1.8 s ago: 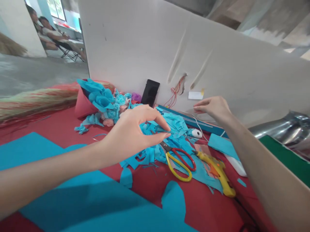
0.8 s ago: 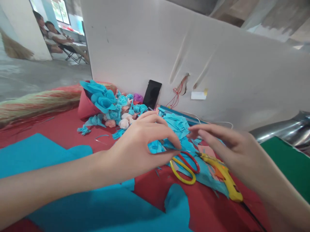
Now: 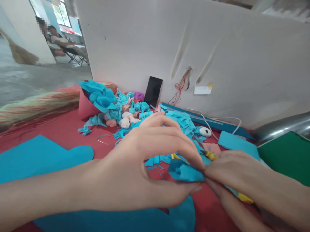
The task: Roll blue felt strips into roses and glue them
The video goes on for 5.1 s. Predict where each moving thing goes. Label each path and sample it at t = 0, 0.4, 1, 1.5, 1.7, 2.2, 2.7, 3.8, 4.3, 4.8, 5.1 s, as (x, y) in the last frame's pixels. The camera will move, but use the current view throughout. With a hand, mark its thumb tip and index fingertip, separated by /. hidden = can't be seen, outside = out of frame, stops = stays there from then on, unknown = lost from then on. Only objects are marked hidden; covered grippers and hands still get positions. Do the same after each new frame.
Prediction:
blue rolled rose on thin stem: (186, 172) (187, 181) (191, 177) (188, 152) (192, 151) (193, 146) (193, 154) (190, 155) (190, 147) (194, 147) (196, 144)
left hand: (195, 183)/(201, 174) (189, 177)/(205, 180) (185, 181)/(204, 171) (198, 176)/(190, 166) (197, 173)/(192, 168) (193, 166)/(188, 161) (194, 175)/(184, 174) (190, 177)/(183, 180) (192, 166)/(184, 168) (190, 163)/(184, 167) (187, 157)/(191, 164)

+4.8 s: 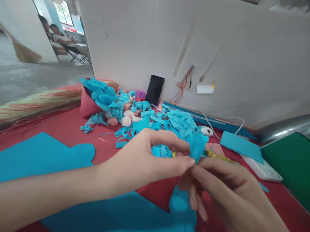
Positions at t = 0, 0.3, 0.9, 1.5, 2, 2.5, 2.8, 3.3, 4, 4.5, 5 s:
blue rolled rose on thin stem: (198, 146) (200, 143) (211, 171) (211, 184) (204, 160) (200, 150) (202, 152) (203, 154) (196, 172) (195, 178) (194, 177)
left hand: (194, 162)/(188, 166) (191, 156)/(195, 164) (196, 169)/(205, 161) (202, 177)/(213, 168) (205, 168)/(214, 164) (206, 165)/(203, 164) (205, 174)/(201, 160) (204, 169)/(195, 171) (193, 180)/(210, 176) (195, 190)/(208, 189) (195, 188)/(208, 183)
right hand: (186, 165)/(191, 195) (187, 162)/(186, 185) (189, 164)/(182, 155) (196, 165)/(183, 162) (198, 165)/(183, 165) (195, 172)/(193, 183) (199, 172)/(200, 192) (198, 174)/(197, 187) (209, 181)/(209, 180) (222, 195)/(217, 196) (216, 185)/(209, 195)

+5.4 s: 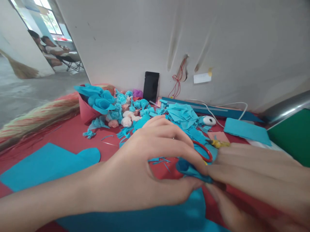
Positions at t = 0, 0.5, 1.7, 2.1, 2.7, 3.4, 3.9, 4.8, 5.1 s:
blue rolled rose on thin stem: (192, 170) (189, 170) hidden (197, 144) (198, 148) (200, 149) (203, 160) (206, 179) (203, 179)
left hand: (195, 179)/(208, 179) (193, 179)/(198, 182) (194, 164)/(203, 143) (186, 151)/(189, 156) (185, 144)/(194, 150) (177, 142)/(192, 149) (187, 157)/(203, 153) (194, 165)/(209, 160) (203, 174)/(203, 171)
right hand: (210, 179)/(202, 184) (227, 171)/(219, 196) unknown

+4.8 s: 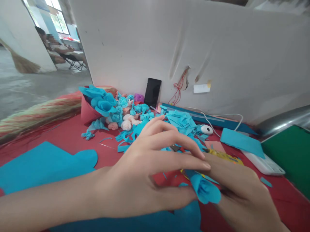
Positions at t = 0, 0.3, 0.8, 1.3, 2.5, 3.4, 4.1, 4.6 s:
blue rolled rose on thin stem: (204, 188) (201, 188) (203, 195) (208, 202) (213, 189) (196, 146) (176, 155) (173, 158)
left hand: (194, 174)/(208, 171) (202, 183)/(202, 181) (202, 196)/(207, 184) (207, 204)/(210, 191) (199, 190)/(204, 181) (163, 150)/(173, 148) (131, 191)/(137, 180) (127, 192)/(128, 193)
right hand: (197, 172)/(180, 178) (191, 168)/(178, 174) (188, 172)/(177, 185) (185, 179)/(167, 191) (186, 187)/(171, 189) (190, 164)/(185, 174) (176, 176)/(177, 189) (172, 177)/(176, 192)

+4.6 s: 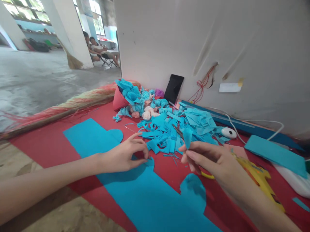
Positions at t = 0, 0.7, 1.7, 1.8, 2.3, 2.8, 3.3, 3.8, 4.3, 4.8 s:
blue rolled rose on thin stem: (187, 137) (212, 153) (209, 139) (210, 140) (220, 136) (224, 142) (225, 143) stops
blue cut petal: (149, 164) (149, 130) (207, 128) (207, 129) (213, 127) hidden hidden hidden hidden hidden
left hand: (146, 161)/(146, 162) (164, 134)/(166, 135) (190, 133)/(213, 123) (190, 133)/(214, 125) (192, 136)/(217, 123) (219, 153)/(228, 134) (219, 154)/(232, 154) (221, 154)/(238, 154) (222, 154)/(229, 162) (223, 155)/(233, 164)
right hand: (185, 150)/(186, 162) (195, 152)/(188, 152) (197, 148)/(194, 154) (198, 148)/(196, 152) (200, 146)/(194, 149) (198, 148)/(190, 155) (202, 160)/(200, 164) (199, 157)/(202, 165) (200, 155)/(206, 165) (201, 158)/(206, 169)

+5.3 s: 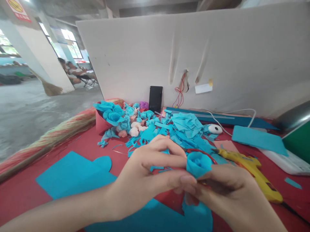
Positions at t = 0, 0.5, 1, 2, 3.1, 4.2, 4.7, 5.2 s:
blue rolled rose on thin stem: (198, 164) (193, 160) (197, 167) (197, 167) (190, 169) (184, 190) (182, 198) (183, 198)
left hand: (197, 180)/(203, 191) (200, 175)/(193, 189) (185, 173)/(194, 213) (195, 188)/(204, 187) (195, 192)/(194, 185) (192, 223)/(191, 198) (184, 228)/(194, 201) (188, 210)/(198, 197)
right hand: (178, 186)/(182, 200) (179, 182)/(180, 202) (187, 188)/(183, 195) unknown

